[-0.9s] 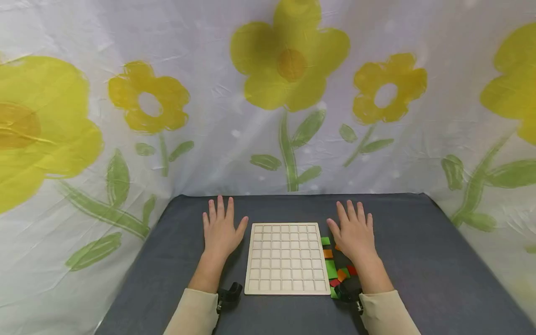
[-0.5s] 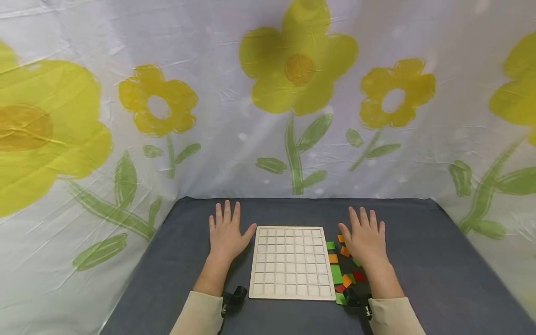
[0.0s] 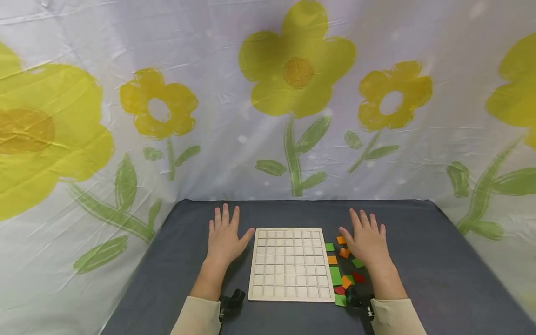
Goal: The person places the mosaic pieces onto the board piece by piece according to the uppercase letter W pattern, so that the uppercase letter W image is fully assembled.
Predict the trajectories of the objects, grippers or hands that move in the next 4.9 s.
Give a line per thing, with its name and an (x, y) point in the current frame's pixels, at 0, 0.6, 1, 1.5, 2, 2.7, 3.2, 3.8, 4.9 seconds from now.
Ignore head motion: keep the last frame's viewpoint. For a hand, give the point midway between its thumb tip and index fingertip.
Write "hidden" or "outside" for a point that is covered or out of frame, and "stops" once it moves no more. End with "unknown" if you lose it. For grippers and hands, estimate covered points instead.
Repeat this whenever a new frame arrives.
green square tile: hidden (352, 249) (351, 248) (353, 247) (354, 237) (325, 226) (310, 237) (308, 250) (309, 250)
left hand: (240, 216) (247, 235) (249, 244) (248, 252) stops
right hand: (339, 218) (343, 237) (345, 247) (348, 247) (347, 237) (320, 227) (305, 236) (305, 249) (303, 247)

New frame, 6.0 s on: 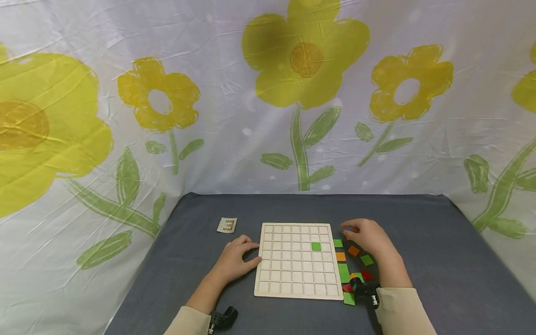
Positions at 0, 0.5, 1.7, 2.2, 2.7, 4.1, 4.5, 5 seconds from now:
orange square tile: (350, 236) (350, 236) (352, 230) (345, 230) (331, 238) (316, 257) stops
right hand: (335, 229) (345, 233) (346, 232) (340, 231) (326, 239) (310, 256) (312, 253) (328, 240)

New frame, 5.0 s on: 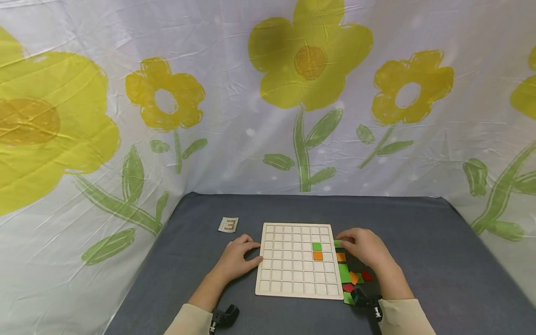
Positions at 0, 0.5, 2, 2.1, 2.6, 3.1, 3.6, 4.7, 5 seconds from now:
green square tile: (338, 244) (338, 244) (348, 234) (345, 235) (329, 244) (321, 261) (320, 267) stops
right hand: (329, 240) (334, 242) (343, 236) (340, 236) (324, 246) (317, 260) (317, 267) (325, 256) (341, 259)

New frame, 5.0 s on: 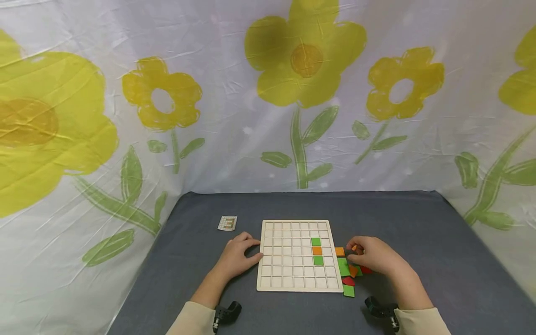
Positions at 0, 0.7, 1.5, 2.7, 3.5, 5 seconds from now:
red quarter-circle tile: (366, 270) (366, 270) (367, 269) (358, 263) (327, 259) (319, 270)
right hand: (339, 254) (354, 270) (356, 266) (353, 268) (320, 262) (315, 268)

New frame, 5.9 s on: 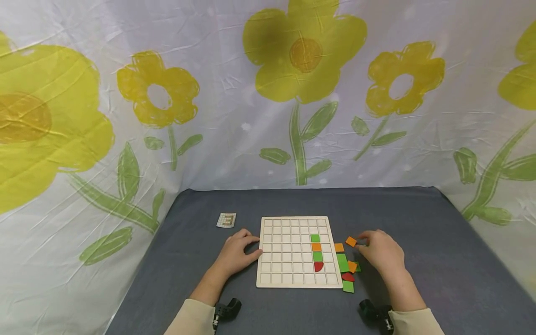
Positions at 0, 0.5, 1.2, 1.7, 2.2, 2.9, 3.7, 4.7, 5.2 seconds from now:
green square tile: (363, 248) (364, 248) (357, 240) (328, 244) (309, 258) (308, 267) stops
right hand: (350, 243) (356, 249) (350, 243) (324, 244) (306, 258) (305, 266) (318, 250) (346, 243) (348, 243)

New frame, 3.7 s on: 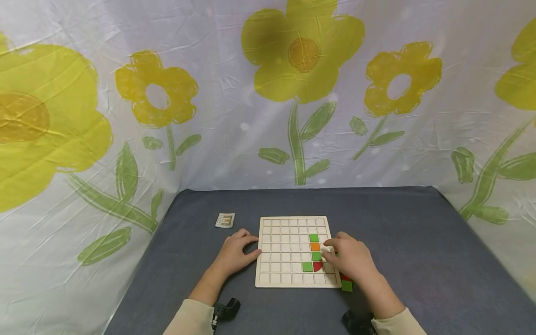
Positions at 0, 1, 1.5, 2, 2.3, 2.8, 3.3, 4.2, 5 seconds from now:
orange square tile: hidden (350, 240) (350, 240) (348, 236) (332, 238) (311, 247) (299, 262) (296, 267) (296, 267)
right hand: (316, 249) (345, 243) (346, 243) (343, 238) (328, 239) (309, 248) (297, 261) (292, 267) (303, 256)

